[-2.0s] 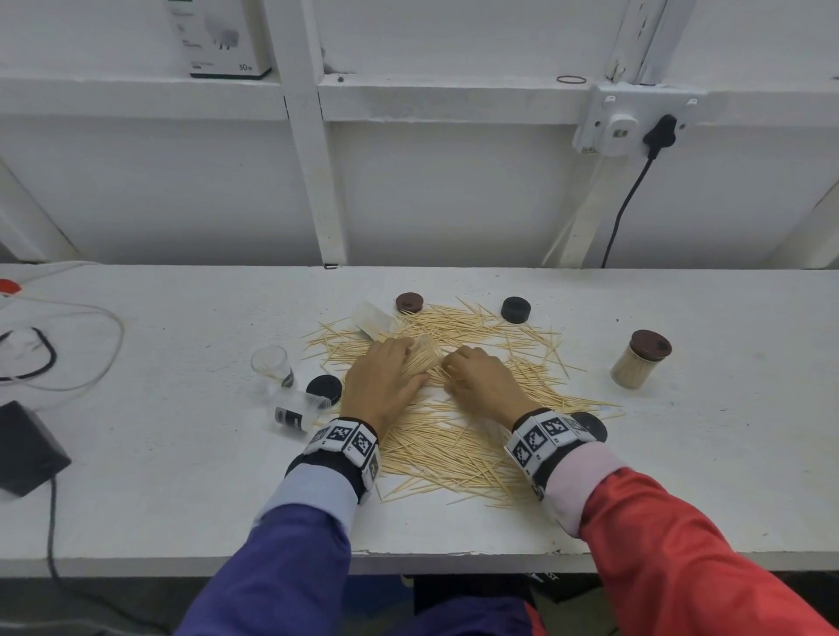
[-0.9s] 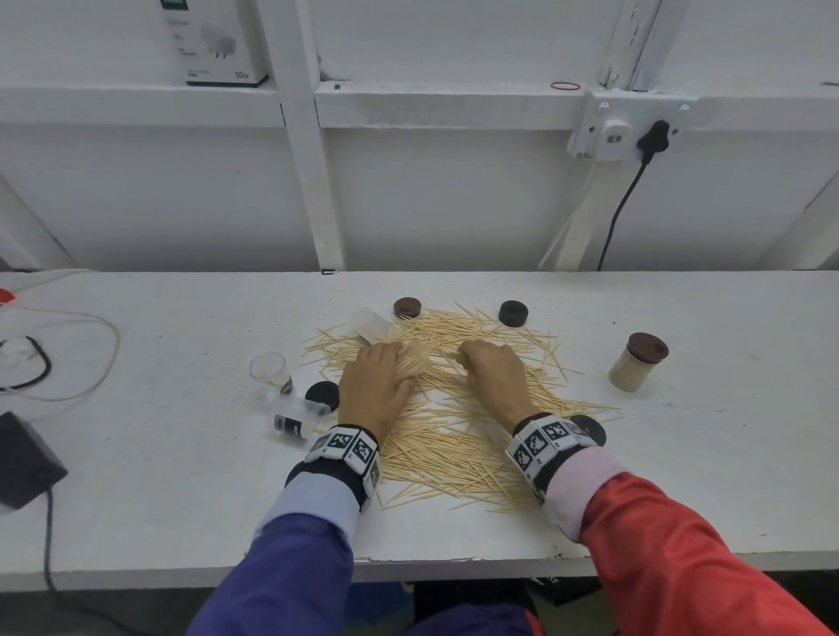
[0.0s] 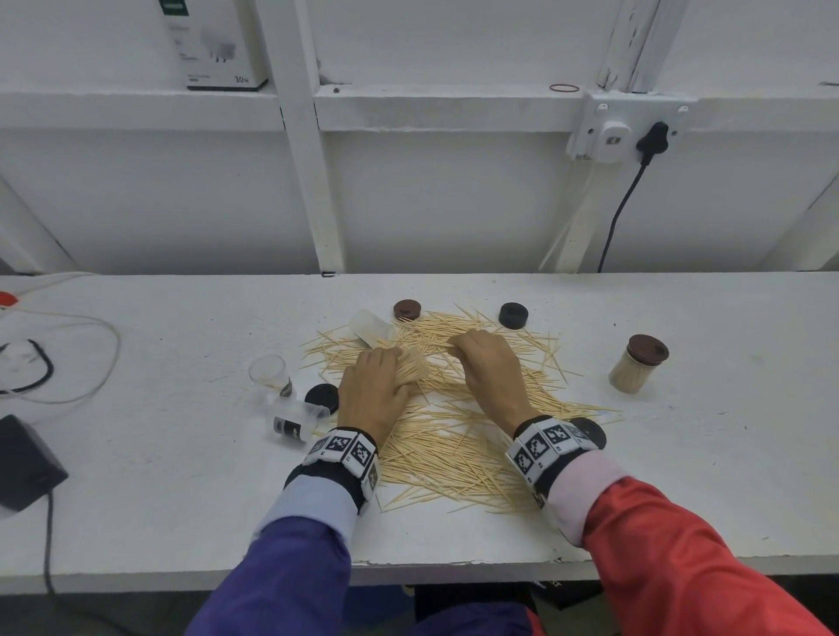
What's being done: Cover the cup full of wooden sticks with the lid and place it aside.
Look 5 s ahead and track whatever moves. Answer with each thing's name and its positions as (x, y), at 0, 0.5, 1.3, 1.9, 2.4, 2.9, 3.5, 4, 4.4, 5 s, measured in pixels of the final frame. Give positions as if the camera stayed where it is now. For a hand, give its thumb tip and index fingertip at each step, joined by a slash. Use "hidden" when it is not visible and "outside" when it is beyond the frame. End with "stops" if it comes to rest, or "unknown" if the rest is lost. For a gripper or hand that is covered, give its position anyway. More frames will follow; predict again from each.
clear plastic cup of toothpicks: (409, 365) (413, 361) (421, 371) (424, 374) (428, 375) (422, 367) (426, 372) (412, 356) (412, 363) (410, 364)
left hand: (415, 379)/(399, 350) (421, 374)/(406, 344) (427, 387)/(414, 355) (433, 389)/(420, 354) (437, 391)/(426, 357) (433, 381)/(415, 348) (436, 387)/(422, 352) (419, 370)/(403, 345) (412, 381)/(407, 349) (405, 380)/(398, 345)
right hand: (452, 352)/(452, 348) (454, 360)/(448, 360) (455, 375)/(431, 346) (446, 369)/(443, 366) (456, 362)/(445, 355) (450, 369)/(434, 337) (463, 367)/(434, 337) (441, 393)/(446, 373) (454, 384)/(463, 380) (465, 359)/(469, 373)

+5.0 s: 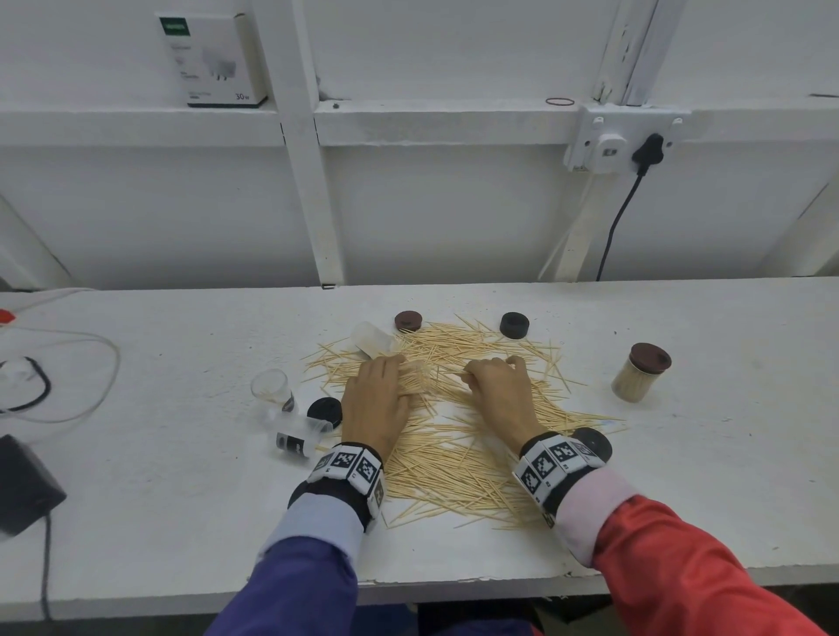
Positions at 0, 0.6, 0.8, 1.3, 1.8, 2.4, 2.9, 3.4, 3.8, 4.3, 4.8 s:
clear plastic cup of toothpicks: (413, 376) (419, 383) (417, 381) (426, 386) stops
left hand: (408, 392)/(400, 357) (419, 398)/(411, 361) (424, 392)/(407, 360) (432, 399)/(421, 363) (434, 403)/(426, 367) (435, 399)/(423, 363) stops
right hand: (468, 370)/(472, 385) (455, 374)/(455, 377) (453, 377)/(454, 378) (448, 381)/(446, 374) (468, 394)/(437, 342) (451, 370)/(444, 336) (465, 384)/(442, 357) (449, 375)/(448, 362) (461, 376)/(450, 363) (448, 377)/(448, 375) (451, 371)/(446, 364)

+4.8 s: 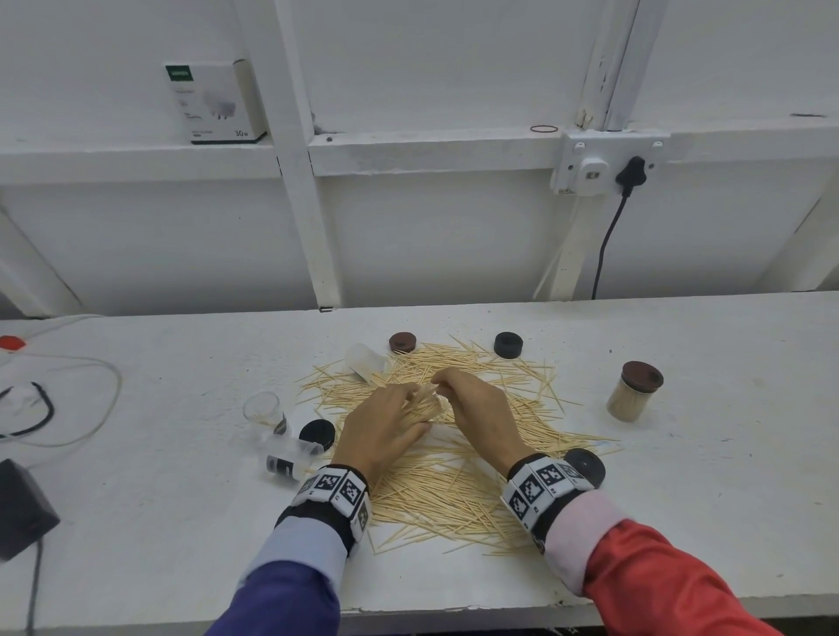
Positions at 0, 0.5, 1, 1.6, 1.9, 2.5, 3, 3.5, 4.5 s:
clear plastic cup of toothpicks: (421, 405) (419, 404) (404, 391) (405, 395) (407, 395) (406, 396) (414, 404) (418, 408) (422, 410)
small bunch of toothpicks: hidden hidden hidden hidden (444, 413) (446, 389) (437, 395) stops
left hand: (430, 420)/(419, 383) (429, 418)/(416, 384) (412, 406)/(397, 374) (413, 409)/(400, 377) (414, 410)/(399, 377) (412, 410)/(398, 378) (419, 419)/(409, 384) (425, 423)/(417, 386) (433, 424)/(422, 386)
right hand: (441, 391)/(436, 384) (441, 393)/(432, 390) (442, 423)/(443, 411) (448, 418)/(455, 409) (457, 410)/(458, 419) (454, 386)/(459, 396) (444, 396)/(444, 397) (440, 396)/(432, 388) (445, 393)/(436, 391)

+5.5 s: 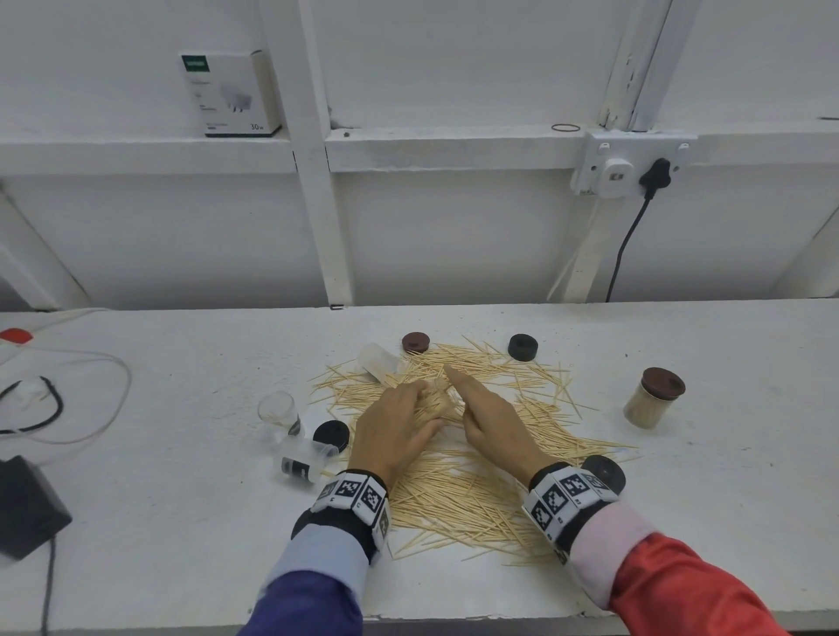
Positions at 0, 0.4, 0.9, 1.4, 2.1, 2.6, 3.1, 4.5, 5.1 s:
small bunch of toothpicks: hidden hidden hidden hidden hidden hidden (460, 423) (449, 401) (452, 392)
left hand: (443, 416)/(426, 378) (439, 413)/(421, 376) (431, 419)/(428, 382) (422, 428)/(425, 381) (421, 424)/(426, 388) (431, 407)/(414, 385) (426, 412)/(414, 382) (423, 415)/(411, 386) (442, 434)/(436, 400)
right hand: (468, 410)/(445, 365) (471, 407)/(450, 365) (437, 411)/(436, 375) (439, 423)/(438, 401) (432, 428)/(434, 384) (468, 417)/(462, 405) (479, 417)/(477, 427) (462, 406)/(463, 412) (467, 402)/(454, 390)

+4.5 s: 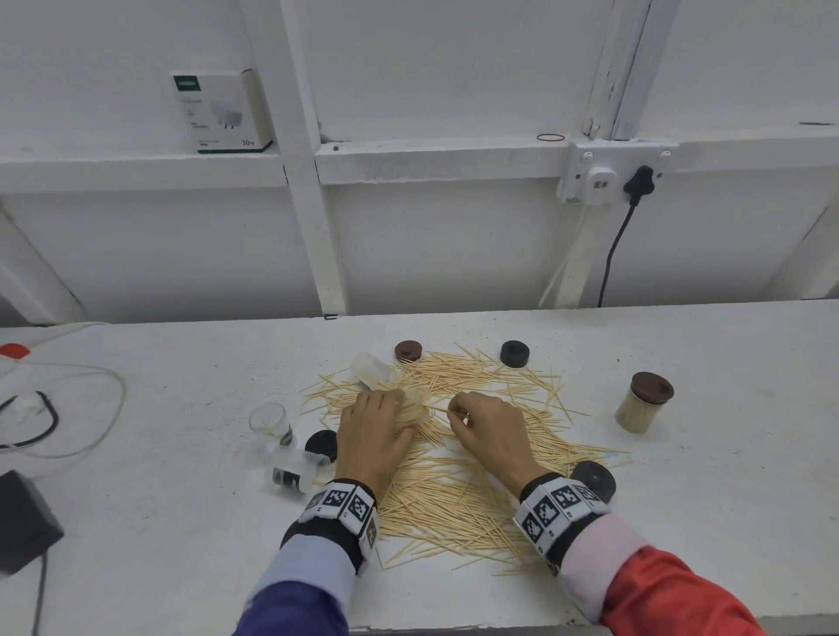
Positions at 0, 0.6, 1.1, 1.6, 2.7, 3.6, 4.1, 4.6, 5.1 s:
clear plastic cup of toothpicks: (410, 409) (430, 422) (431, 429) (429, 424) (407, 403) (410, 409) (401, 406) (399, 407) (409, 413)
small bunch of toothpicks: hidden hidden hidden hidden hidden (445, 436) (446, 411) stops
left hand: (414, 423)/(402, 395) (432, 442)/(427, 408) (440, 445)/(430, 411) (440, 439)/(424, 407) (411, 416)/(396, 387) (416, 420)/(399, 393) (401, 416)/(387, 387) (403, 416)/(390, 388) (412, 422)/(403, 392)
right hand: (452, 414)/(453, 419) (457, 410)/(444, 398) (447, 408)/(457, 406) (458, 409)/(445, 401) (425, 472)/(446, 423) (455, 427)/(456, 433) (461, 407)/(462, 416) (457, 410)/(458, 417) (456, 414)/(456, 417)

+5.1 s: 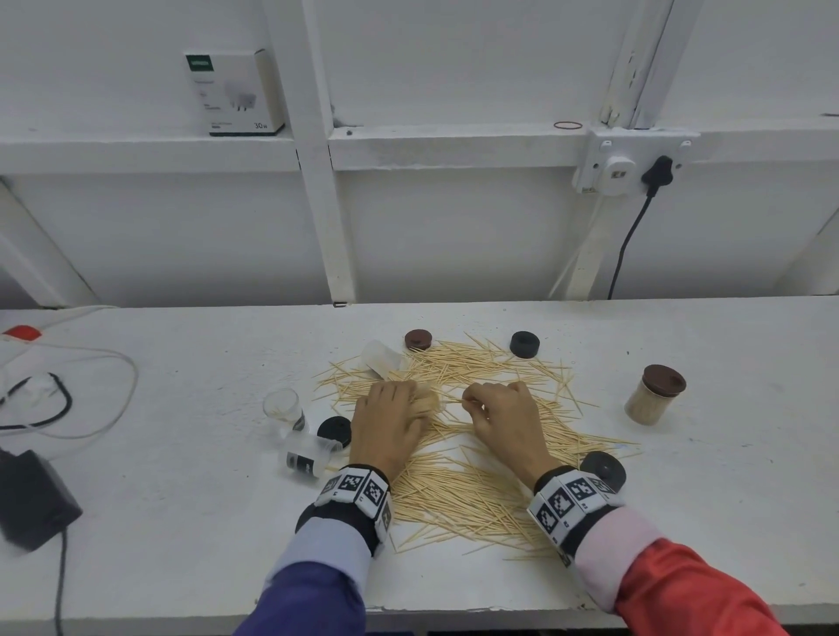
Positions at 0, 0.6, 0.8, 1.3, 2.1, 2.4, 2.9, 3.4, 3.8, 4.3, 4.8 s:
clear plastic cup of toothpicks: (421, 401) (438, 412) (439, 415) (436, 410) (434, 410) (441, 415) (427, 398) (417, 391) stops
left hand: (424, 410)/(414, 381) (436, 427)/(436, 391) (439, 430)/(437, 394) (437, 426)/(432, 390) (443, 425)/(430, 393) (455, 432)/(438, 399) (440, 410)/(419, 380) (422, 405)/(406, 376) stops
right hand: (468, 402)/(467, 406) (457, 408)/(456, 405) (457, 407)/(460, 404) (459, 406)/(450, 407) (463, 408)/(449, 402) (462, 401)/(458, 396) (467, 397)/(457, 369) (461, 407)/(458, 379) (449, 437)/(461, 422) (475, 420)/(474, 429) (472, 393)/(472, 404)

